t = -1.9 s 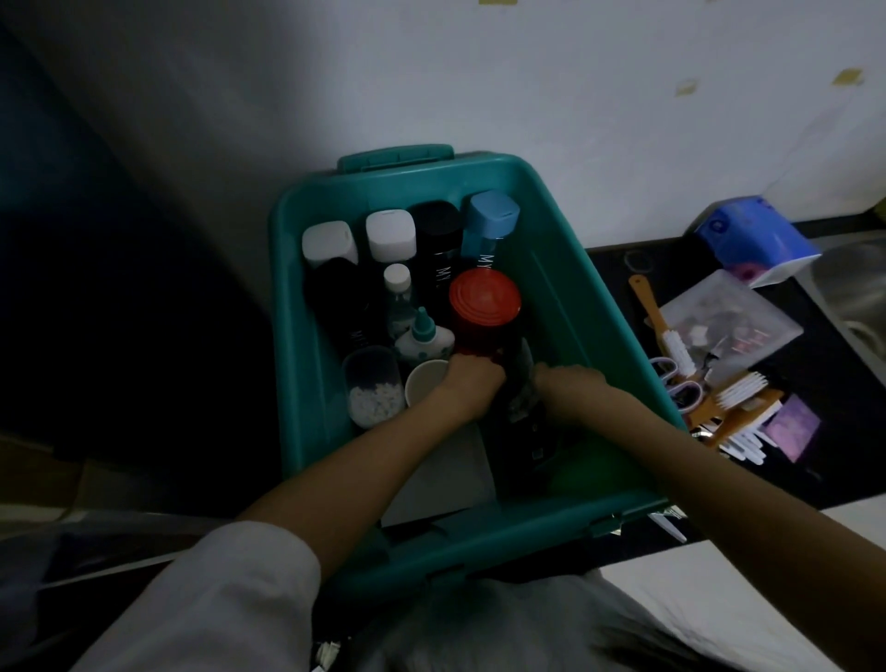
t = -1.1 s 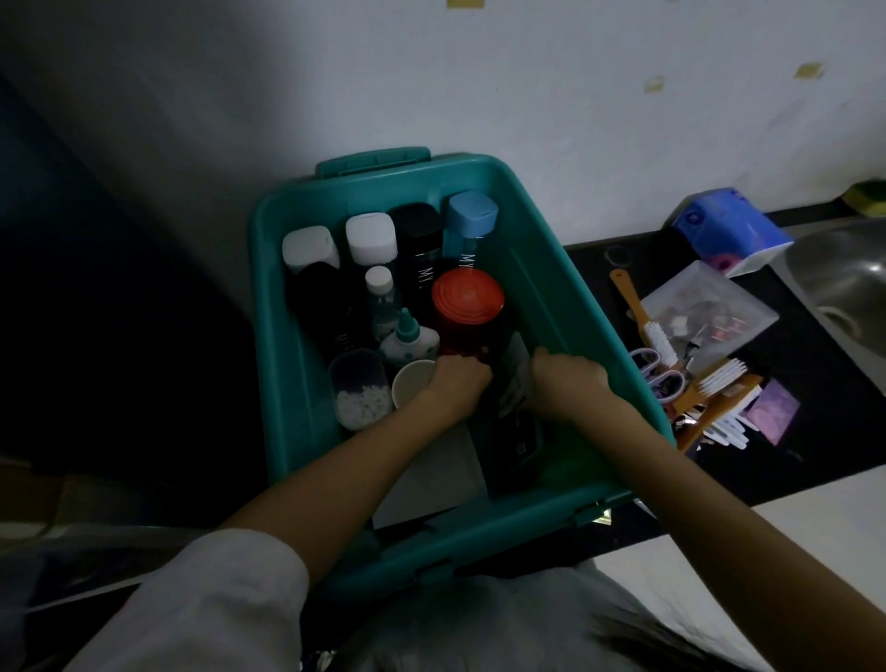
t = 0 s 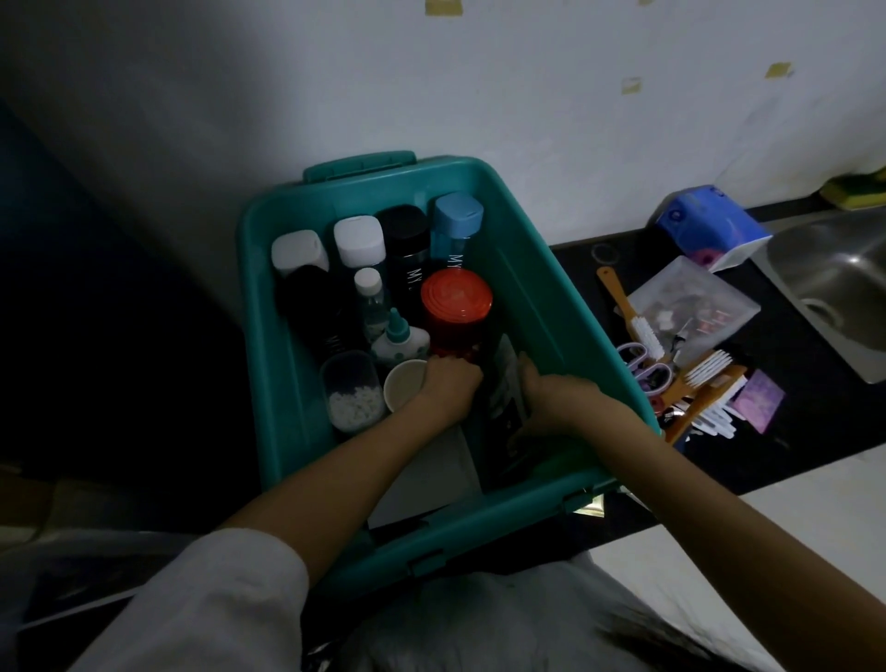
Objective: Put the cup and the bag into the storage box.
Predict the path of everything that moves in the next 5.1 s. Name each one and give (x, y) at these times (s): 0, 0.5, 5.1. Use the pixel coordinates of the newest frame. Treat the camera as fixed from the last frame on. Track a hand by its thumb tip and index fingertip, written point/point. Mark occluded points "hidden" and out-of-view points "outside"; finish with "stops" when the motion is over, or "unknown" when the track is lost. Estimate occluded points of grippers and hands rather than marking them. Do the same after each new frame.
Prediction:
right hand: (505, 440)/(521, 345) (502, 363)/(514, 326) unknown

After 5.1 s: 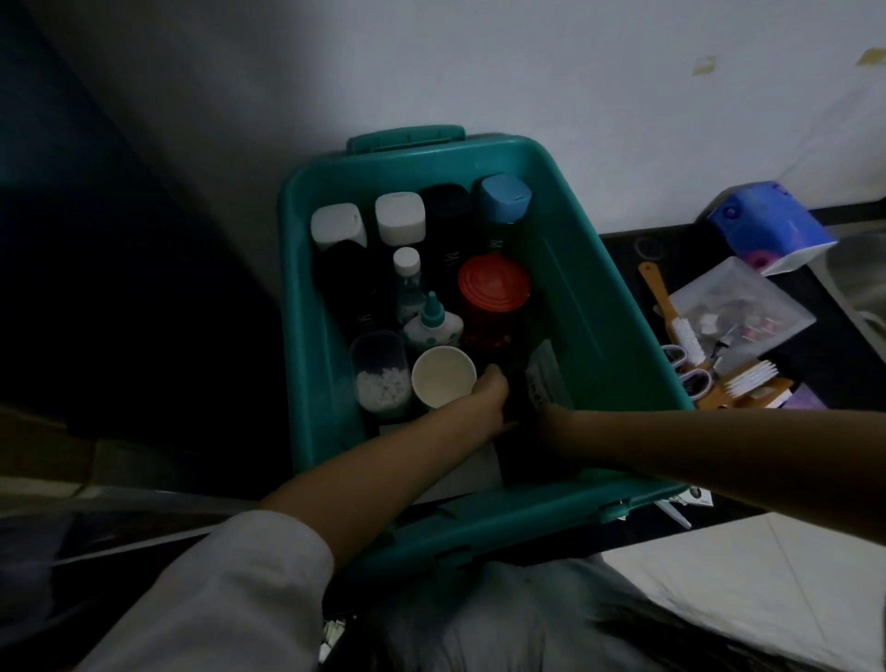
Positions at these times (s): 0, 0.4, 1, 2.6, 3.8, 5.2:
dark printed flat pouch: hidden (545, 387) (546, 388) hidden hidden (666, 449)
translucent plastic bag with small items: (738, 314) (738, 314) (738, 314) (757, 310) (781, 292) (591, 268)

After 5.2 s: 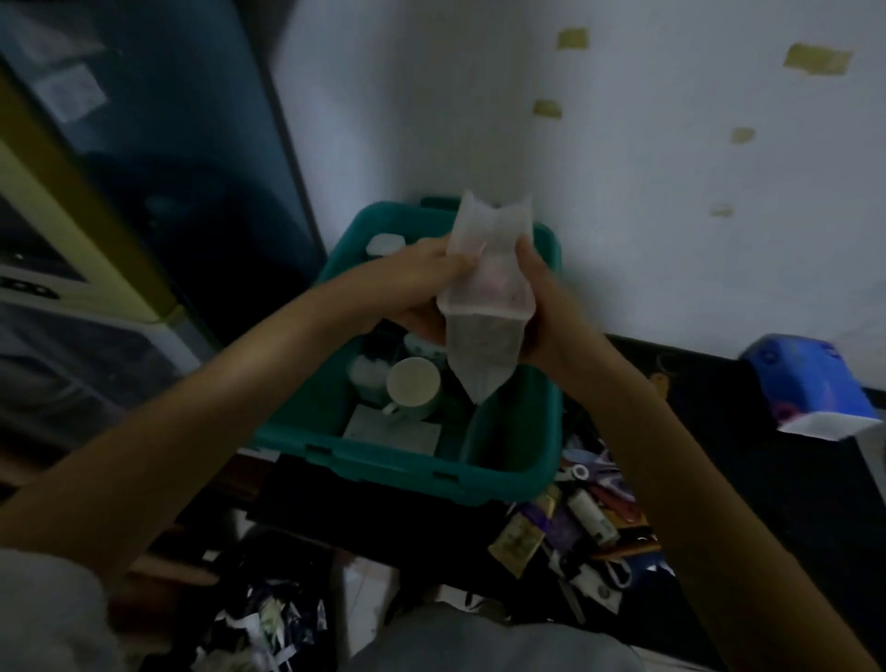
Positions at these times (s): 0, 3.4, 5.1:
translucent plastic bag with small items: (487, 294) (489, 450) (481, 432)
right hand: (505, 239)/(466, 255) (445, 396)/(464, 360) (506, 327)/(513, 329)

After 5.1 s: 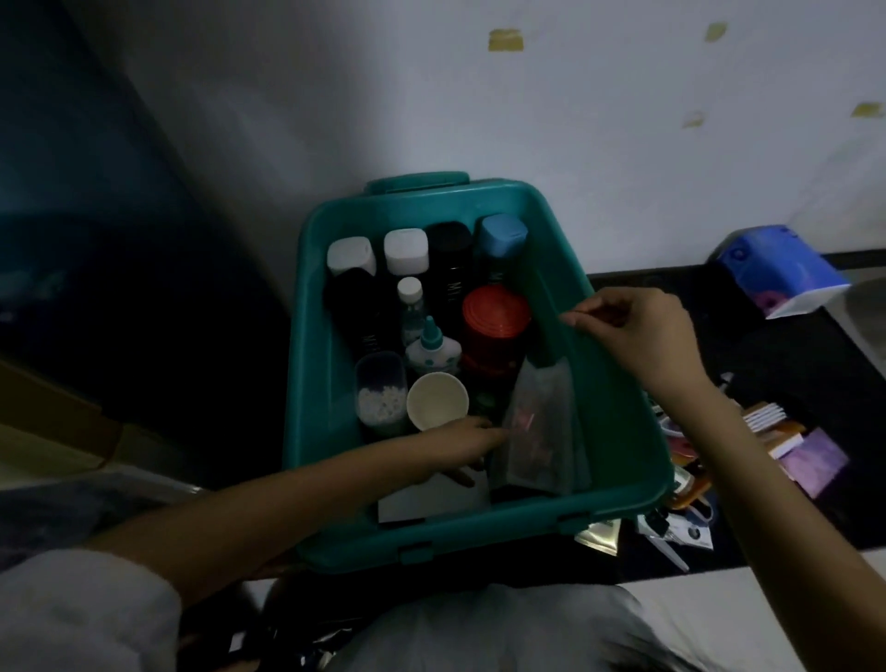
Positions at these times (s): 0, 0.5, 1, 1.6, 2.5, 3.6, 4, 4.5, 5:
translucent plastic bag with small items: (539, 430) (538, 428) (538, 420) (549, 408) stops
right hand: (560, 318)/(565, 316) (541, 409)/(541, 384) (537, 411)/(533, 382) (571, 361)/(557, 336) (820, 490)/(818, 482) (759, 448)/(749, 444) (793, 379)/(782, 372) (808, 293)/(829, 280) (762, 294)/(819, 251)

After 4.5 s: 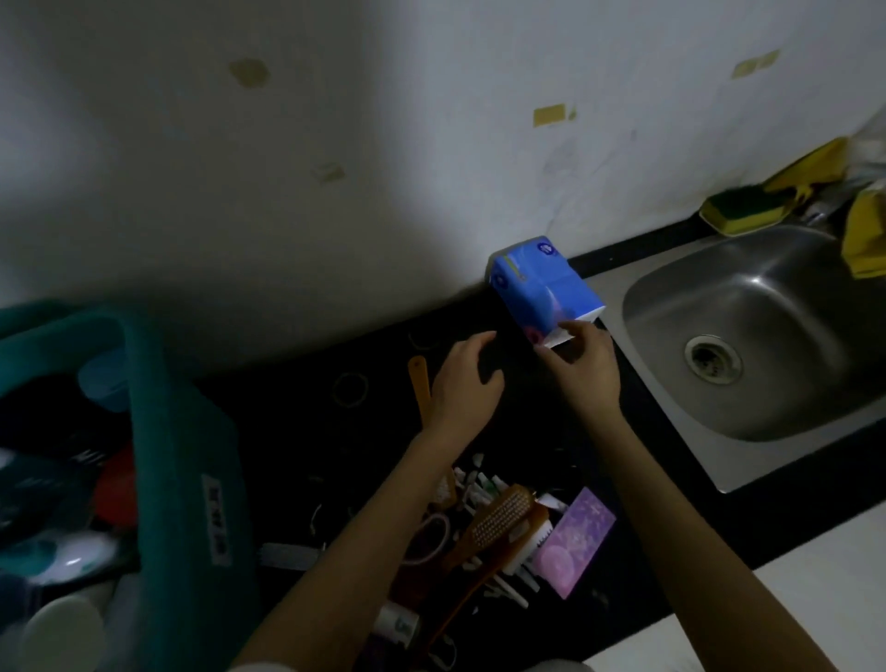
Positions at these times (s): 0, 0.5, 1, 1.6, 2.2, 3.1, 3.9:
blue tissue pack: (544, 290) (540, 285) (511, 399) (517, 402) (536, 377) (432, 505) outside
left hand: (498, 369)/(490, 329) (483, 355)/(467, 316) (493, 370)/(436, 356) (489, 377)/(461, 378) (507, 356)/(487, 345) (352, 548)/(366, 463) outside
right hand: (537, 346)/(562, 320) (524, 329)/(574, 266) (534, 446)/(522, 361) (544, 366)/(551, 370) (588, 352)/(602, 328) (490, 549)/(491, 453) outside

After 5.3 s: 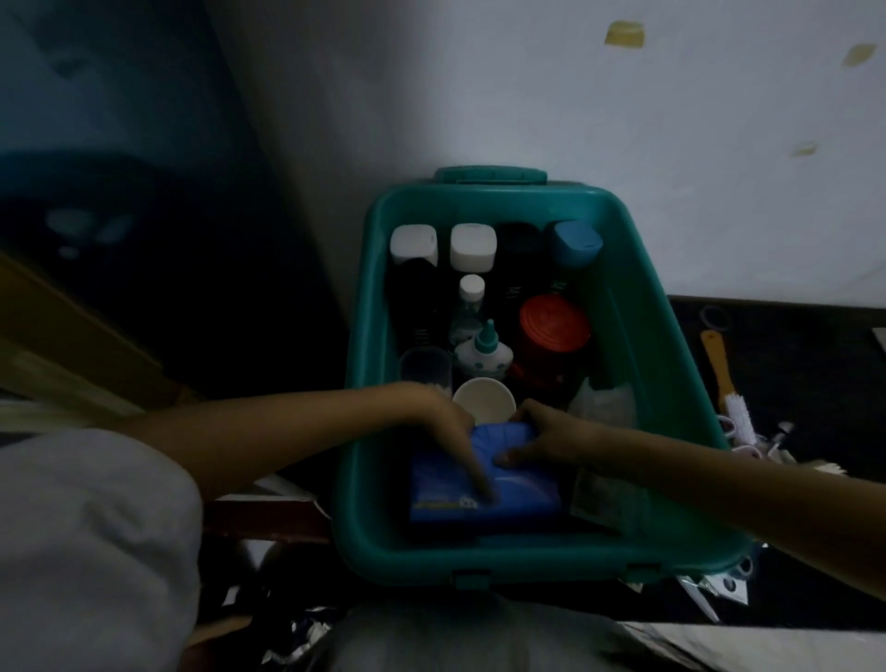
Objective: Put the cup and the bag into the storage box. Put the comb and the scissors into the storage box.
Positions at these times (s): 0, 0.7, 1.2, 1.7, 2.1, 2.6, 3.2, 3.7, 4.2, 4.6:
blue tissue pack: (485, 478) (473, 482) (479, 477) (477, 478) (473, 474) (487, 476) (462, 474) stops
left hand: (497, 487)/(470, 460) (493, 410)/(486, 416) (422, 480)/(431, 459) (406, 505)/(431, 486) (419, 486)/(438, 453) (463, 500)/(486, 501) (702, 480)/(742, 483) outside (804, 570)/(836, 569) (758, 551)/(772, 535)
right hand: (495, 459)/(505, 423) (491, 465)/(498, 421) (492, 483)/(509, 421) (490, 487)/(498, 421) (492, 471)/(497, 418) (523, 435)/(503, 424) (785, 481)/(753, 442) outside (885, 562)/(871, 546) (807, 530)/(791, 522)

